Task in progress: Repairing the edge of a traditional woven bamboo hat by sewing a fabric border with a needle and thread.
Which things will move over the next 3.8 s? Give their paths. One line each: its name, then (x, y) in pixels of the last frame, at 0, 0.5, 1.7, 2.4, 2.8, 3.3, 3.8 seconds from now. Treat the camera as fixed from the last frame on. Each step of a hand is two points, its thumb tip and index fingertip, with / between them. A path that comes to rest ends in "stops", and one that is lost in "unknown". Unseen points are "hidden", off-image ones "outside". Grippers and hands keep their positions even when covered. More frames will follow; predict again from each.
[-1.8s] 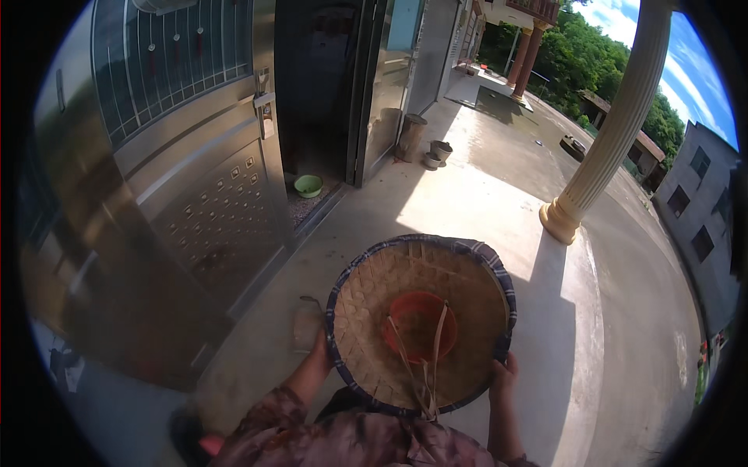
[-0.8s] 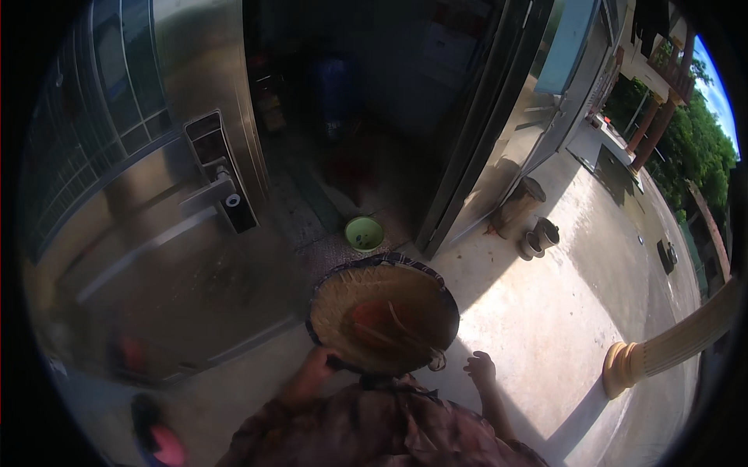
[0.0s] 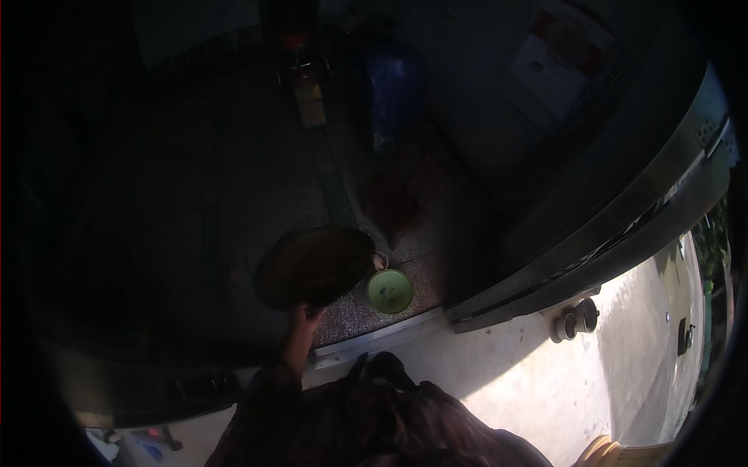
woven bamboo hat with plaid fabric rim: (316, 267) (278, 240) (297, 120) hidden hidden hidden hidden
red and white paper calendar: (559, 61) (559, 61) (559, 61) (551, 42) (563, 46) (554, 37) (532, 26)
left hand: (304, 297)/(307, 295) (352, 172)/(349, 159) (377, 97)/(378, 91) (401, 77)/(403, 72) (415, 72)/(416, 68) (417, 71)/(419, 67) (393, 72)/(393, 68)
right hand: (413, 390)/(412, 385) (411, 291)/(411, 285) (456, 106)/(459, 109) (514, 52)/(518, 53) (541, 49)/(543, 50) (551, 48)/(551, 48) (477, 31)/(478, 32)

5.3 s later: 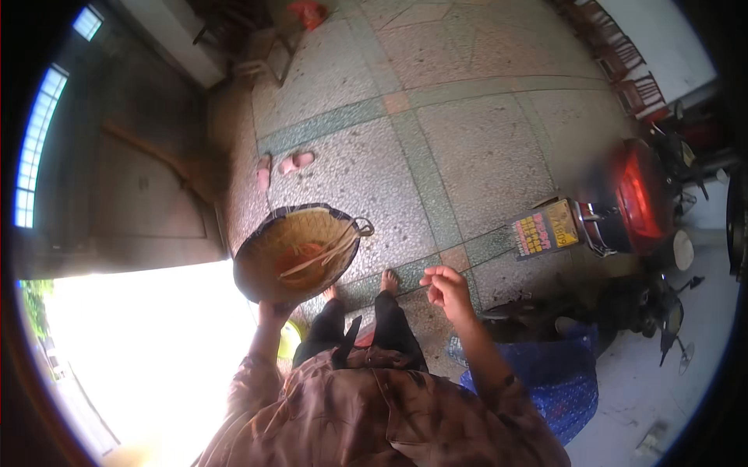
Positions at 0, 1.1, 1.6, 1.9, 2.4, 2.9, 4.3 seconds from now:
woven bamboo hat with plaid fabric rim: (298, 255) (320, 225) (310, 229) (311, 225) (323, 230) (323, 222) (291, 232)
left hand: (291, 293)/(291, 283) (284, 274)/(284, 270) (277, 270)/(278, 266) (281, 271)/(281, 263) (325, 292)/(332, 297) (312, 288)/(308, 280) (235, 222)/(232, 205)
right hand: (436, 276)/(430, 272) (390, 209)/(382, 204) (378, 198)/(376, 204) (375, 196)/(372, 195) (343, 170)/(345, 168) (372, 183)/(375, 182) (347, 233)/(346, 232)

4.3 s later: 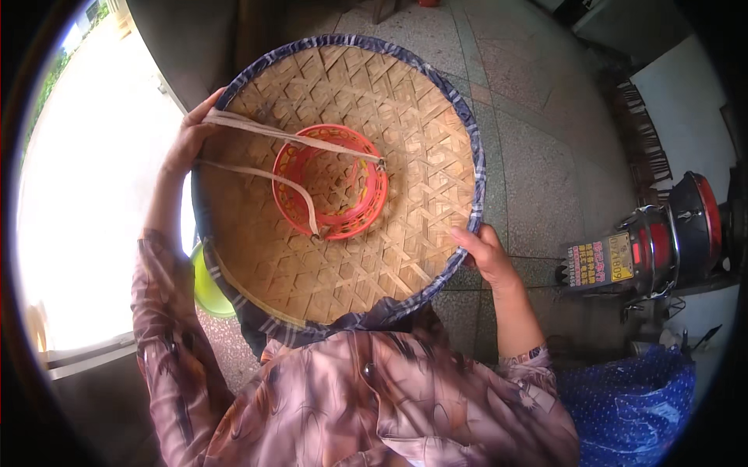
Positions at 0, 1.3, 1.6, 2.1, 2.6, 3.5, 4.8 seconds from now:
woven bamboo hat with plaid fabric rim: (335, 184) (334, 144) stops
left hand: (218, 125)/(228, 91) (347, 297)/(355, 275) (360, 294)/(359, 275) (358, 298)/(356, 290) (360, 293)/(357, 288) (361, 283)/(356, 281) (371, 286)/(366, 280)
right hand: (460, 229)/(445, 223) (427, 235)/(420, 219) (428, 234)/(418, 221) (427, 239)/(430, 213) (427, 242)/(424, 227) (378, 282)/(378, 275) (406, 262)/(404, 258)

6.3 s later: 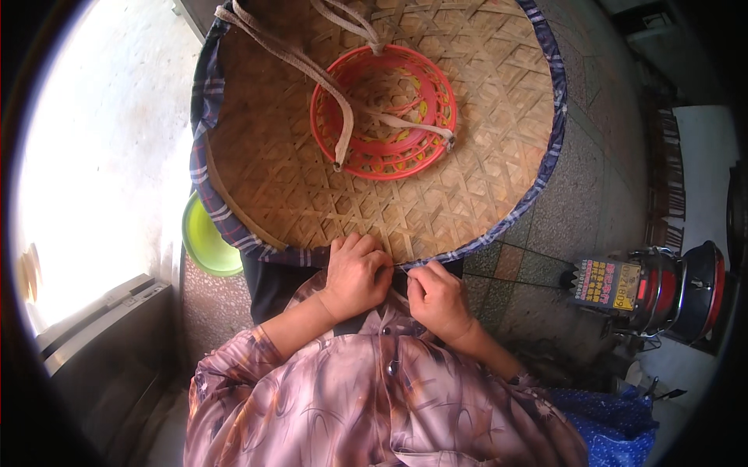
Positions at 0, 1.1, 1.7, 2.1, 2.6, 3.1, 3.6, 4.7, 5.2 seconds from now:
left hand: (388, 274)/(388, 267) (403, 279)/(403, 267) (399, 273)/(399, 268) (398, 274)/(398, 267) (397, 273)/(397, 268) (398, 277)/(399, 271) (395, 270)/(397, 261) stops

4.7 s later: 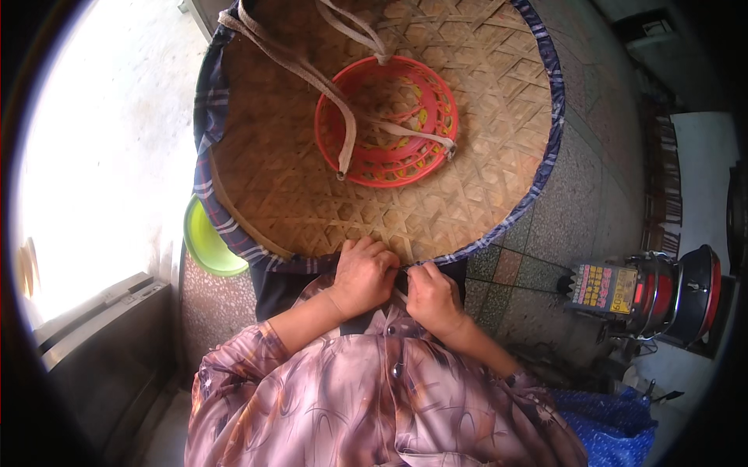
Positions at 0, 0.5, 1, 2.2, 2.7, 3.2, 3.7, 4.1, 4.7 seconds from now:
woven bamboo hat with plaid fabric rim: (382, 123) (381, 122) (383, 122) (381, 121) (382, 123) (388, 116) (385, 112) (403, 126) (368, 113)
sewing needle with dark thread: (403, 269) (406, 272) (401, 269) hidden hidden hidden (410, 243) (403, 238) (391, 231)
left hand: (392, 272)/(393, 268) (392, 274)/(395, 269) (390, 273)/(392, 269) (385, 271)/(389, 270) (377, 291)/(386, 278) (378, 288)/(391, 269) (387, 287)/(397, 269) (404, 288)/(411, 274) (381, 289)/(395, 268)
right hand: (411, 279)/(411, 275) (412, 283)/(415, 280) (404, 281)/(412, 281) (411, 271)/(410, 268) (401, 267)/(402, 262) (409, 270)/(411, 264) (419, 254)/(426, 250) (426, 263)/(430, 252) (398, 246)/(404, 237)

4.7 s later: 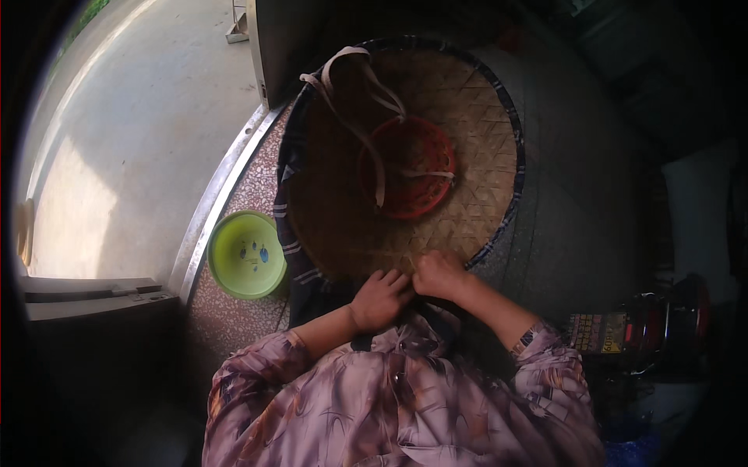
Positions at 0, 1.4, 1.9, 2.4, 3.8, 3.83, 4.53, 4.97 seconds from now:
sewing needle with dark thread: (411, 262) hidden hidden hidden (459, 292) (458, 291) (452, 286) (449, 280)
left hand: (401, 309)/(414, 291) (408, 307)/(428, 291) (408, 309)/(427, 292) (412, 307)/(434, 292) (438, 301)/(446, 292) (439, 301)/(447, 292) (445, 293)/(444, 287) (442, 282)/(441, 281)
right hand: (417, 273)/(421, 268) (727, 190)/(724, 185) unknown

